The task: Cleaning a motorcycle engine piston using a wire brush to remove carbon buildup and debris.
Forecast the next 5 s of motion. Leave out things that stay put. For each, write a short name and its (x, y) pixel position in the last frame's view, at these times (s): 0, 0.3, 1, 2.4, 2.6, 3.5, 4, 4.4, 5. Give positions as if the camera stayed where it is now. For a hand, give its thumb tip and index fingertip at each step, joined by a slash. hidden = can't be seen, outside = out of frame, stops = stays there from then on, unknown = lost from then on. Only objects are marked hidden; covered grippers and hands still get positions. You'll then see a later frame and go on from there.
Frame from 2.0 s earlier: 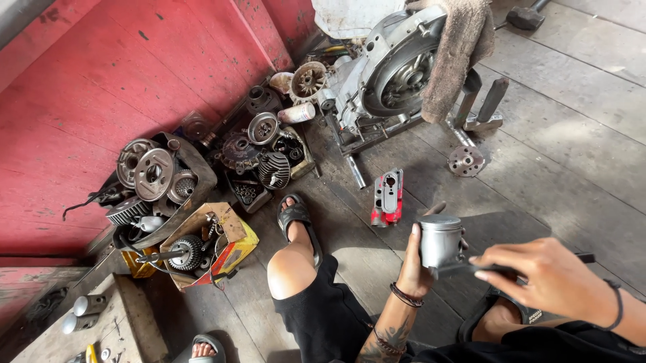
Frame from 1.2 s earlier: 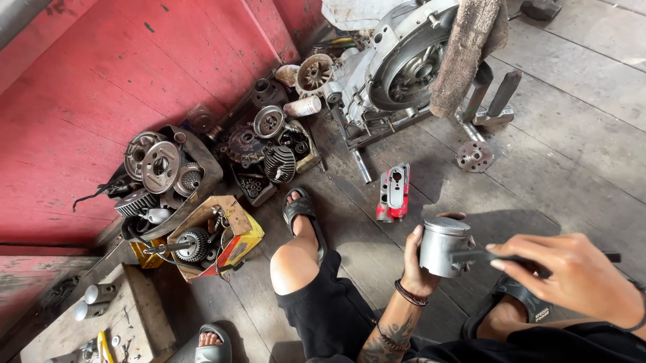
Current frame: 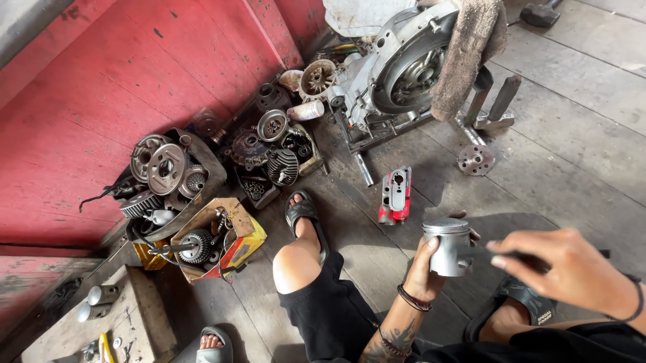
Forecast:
silver engine piston: (447, 246) (450, 248) (451, 250) (464, 248) (457, 255) (450, 253) (451, 258) (460, 249) (464, 258)
black-handled wire brush: (533, 257) (532, 255) (533, 255) (531, 229) (533, 226) (515, 238) (531, 240) (531, 242) (541, 231)
left hand: (437, 240)/(462, 213) (438, 239)/(467, 214) (432, 235)/(473, 222) (449, 243)/(462, 215) (451, 256)/(463, 221) (447, 257)/(443, 210) (465, 282)/(440, 208) (488, 284)/(431, 207) (474, 285)/(435, 215)
right hand: (499, 264)/(497, 256) (502, 263)/(496, 255) (509, 266)/(500, 254) (508, 239)/(522, 239) (504, 244)/(522, 245) (485, 260)/(499, 260) (511, 262)/(521, 258) (506, 263)/(525, 259) (520, 247)/(535, 245)

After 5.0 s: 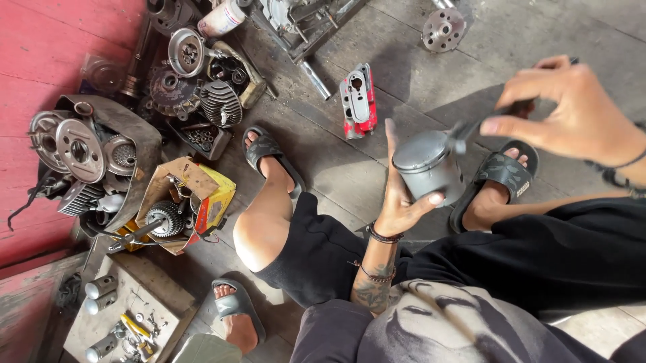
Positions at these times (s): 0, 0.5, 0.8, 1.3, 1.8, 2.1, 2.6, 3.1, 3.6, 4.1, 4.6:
silver engine piston: (429, 168) (411, 156) (433, 173) (442, 177) (441, 181) (437, 183) (427, 177) (440, 169) (441, 174) (437, 176) (427, 177)
black-handled wire brush: (513, 107) (524, 109) (523, 110) (533, 107) (535, 108) (533, 110) (532, 118) (527, 134) (524, 131) (520, 139) (532, 162)
left hand: (444, 197)/(388, 126) (440, 175)/(362, 128) (448, 182)/(427, 136) (456, 189)/(444, 146) (451, 189)/(443, 150) (453, 187)/(440, 150) (452, 193)/(428, 147) (450, 190)/(440, 140) (460, 192)/(443, 143) (459, 195)/(440, 147) (446, 180)/(424, 147)
right hand: (489, 134)/(506, 127) (485, 143)/(504, 128) (479, 145)/(505, 122) (485, 145)/(523, 130) (485, 149)/(516, 130) (486, 155)/(513, 136) (494, 156)/(528, 138) (483, 183)/(509, 156) (473, 174)/(502, 149) (489, 184)/(518, 162) (474, 175)/(513, 167)

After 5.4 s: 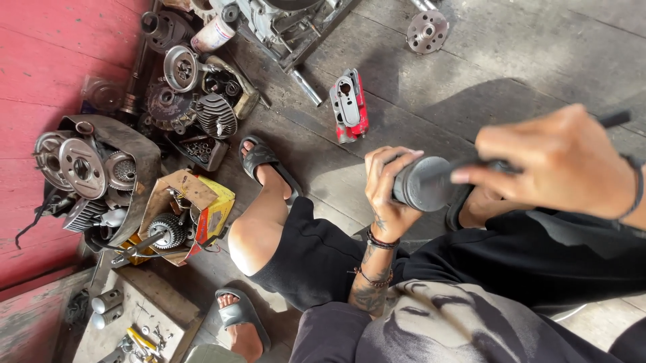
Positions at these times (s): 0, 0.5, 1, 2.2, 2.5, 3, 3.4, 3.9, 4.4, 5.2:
silver engine piston: (424, 184) (424, 201) (423, 202) (416, 193) (425, 195) (421, 193) (425, 200) (428, 197) (429, 198) (446, 196)
black-handled wire brush: (525, 157) (526, 131) (527, 145) (524, 206) (523, 194) (530, 189) (515, 158) (490, 177) (489, 178) (499, 169)
left hand: (438, 181)/(419, 154) (437, 190)/(416, 170) (437, 189)/(414, 171) (434, 185)/(408, 163) (445, 191)/(421, 162) (446, 200)/(418, 158) (460, 217)/(428, 165) (459, 197)/(432, 165) (459, 199)/(429, 164) (458, 190)/(434, 163)
right hand: (462, 172)/(506, 165) (491, 138)/(523, 135) (492, 157)/(519, 146) (480, 213)/(516, 217) (474, 207)/(506, 206) (479, 200)/(505, 203) (484, 173)/(500, 166) (447, 214)/(446, 174) (454, 203)/(445, 175) (454, 197)/(476, 175)

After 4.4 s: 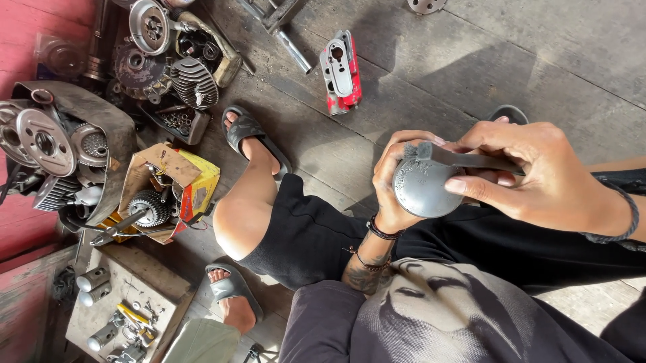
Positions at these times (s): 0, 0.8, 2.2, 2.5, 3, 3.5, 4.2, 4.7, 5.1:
silver engine piston: (427, 184) (444, 180) (447, 207) (447, 178) (419, 158) (423, 162) (429, 162) (451, 161) (465, 168)
black-handled wire brush: (495, 164) (505, 153) (548, 151) (563, 113) (568, 60) (522, 116) (550, 127) (604, 123) (605, 134)
left hand: (459, 184)/(428, 146) (457, 173)/(434, 145) (464, 234)/(444, 173) (466, 208)/(434, 150) (377, 157)/(442, 103) (443, 208)/(435, 123) (448, 199)/(401, 106) (475, 193)/(424, 104) (488, 202)/(441, 110)
right hand: (454, 191)/(447, 160) (454, 183)/(480, 159) (468, 212)/(508, 186) (480, 182)/(509, 143) (551, 67)/(540, 56) (480, 166)/(489, 134) (486, 161)/(497, 149) (506, 152)/(534, 143) (527, 178)/(549, 162)

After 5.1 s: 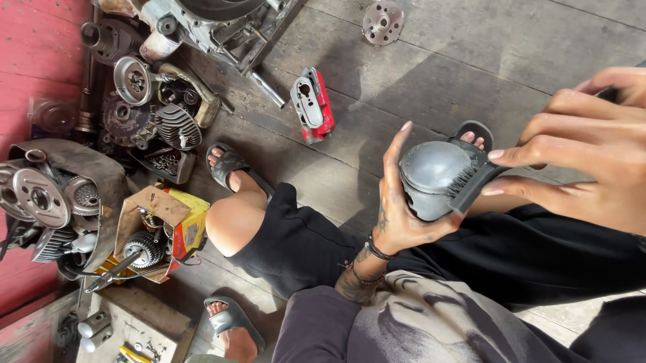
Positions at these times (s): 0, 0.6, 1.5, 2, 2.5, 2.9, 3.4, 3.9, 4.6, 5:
silver engine piston: (434, 178) (411, 192) (403, 192) (398, 187) (398, 186) (389, 173) (374, 165) (376, 169) (368, 159) (362, 150)
black-handled wire brush: (550, 136) (532, 123) (517, 131) (506, 127) (497, 120) (492, 123) (490, 134) (493, 111) (455, 127) (455, 103)
left hand: (460, 208)/(405, 128) (425, 229)/(411, 146) (420, 227)/(374, 132) (414, 220)/(368, 127) (413, 223)/(374, 131) (416, 203)/(351, 128) (411, 183)/(330, 136) (410, 190)/(336, 132) (402, 194)/(328, 118) (398, 171)/(320, 113)
right hand: (491, 183)/(507, 165) (487, 177)/(492, 156) (473, 171)/(475, 163) (461, 175)/(459, 162) (451, 172)/(453, 158) (434, 174)/(446, 150) (430, 152)/(453, 143) (436, 142)/(453, 127) (418, 178)/(418, 154) (409, 141)/(418, 122)

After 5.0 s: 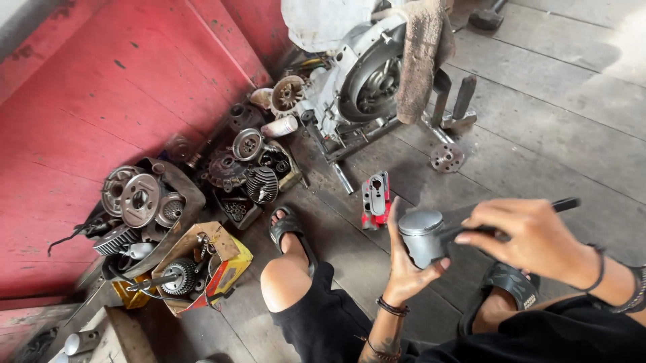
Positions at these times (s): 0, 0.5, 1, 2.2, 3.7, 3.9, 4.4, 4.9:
silver engine piston: (423, 237) (426, 244) (421, 248) (429, 255) (426, 252) (427, 255) (431, 259) (435, 264)
black-handled wire brush: (505, 224) (508, 231) (502, 226) (506, 245) (504, 257) (500, 259) (517, 244) (533, 267)
left hand: (449, 261)/(398, 201) (444, 272)/(407, 205) (433, 275)/(407, 203) (433, 278)/(420, 205) (435, 278)/(411, 204) (432, 279)/(415, 203) (403, 270)/(428, 210) (402, 245)/(426, 214)
right hand: (464, 240)/(474, 229) (463, 244)/(476, 237) (458, 241)/(470, 237) (466, 261)/(477, 253) (464, 272)/(474, 264) (463, 276)/(476, 268) (476, 256)/(485, 249) (484, 272)/(498, 268)

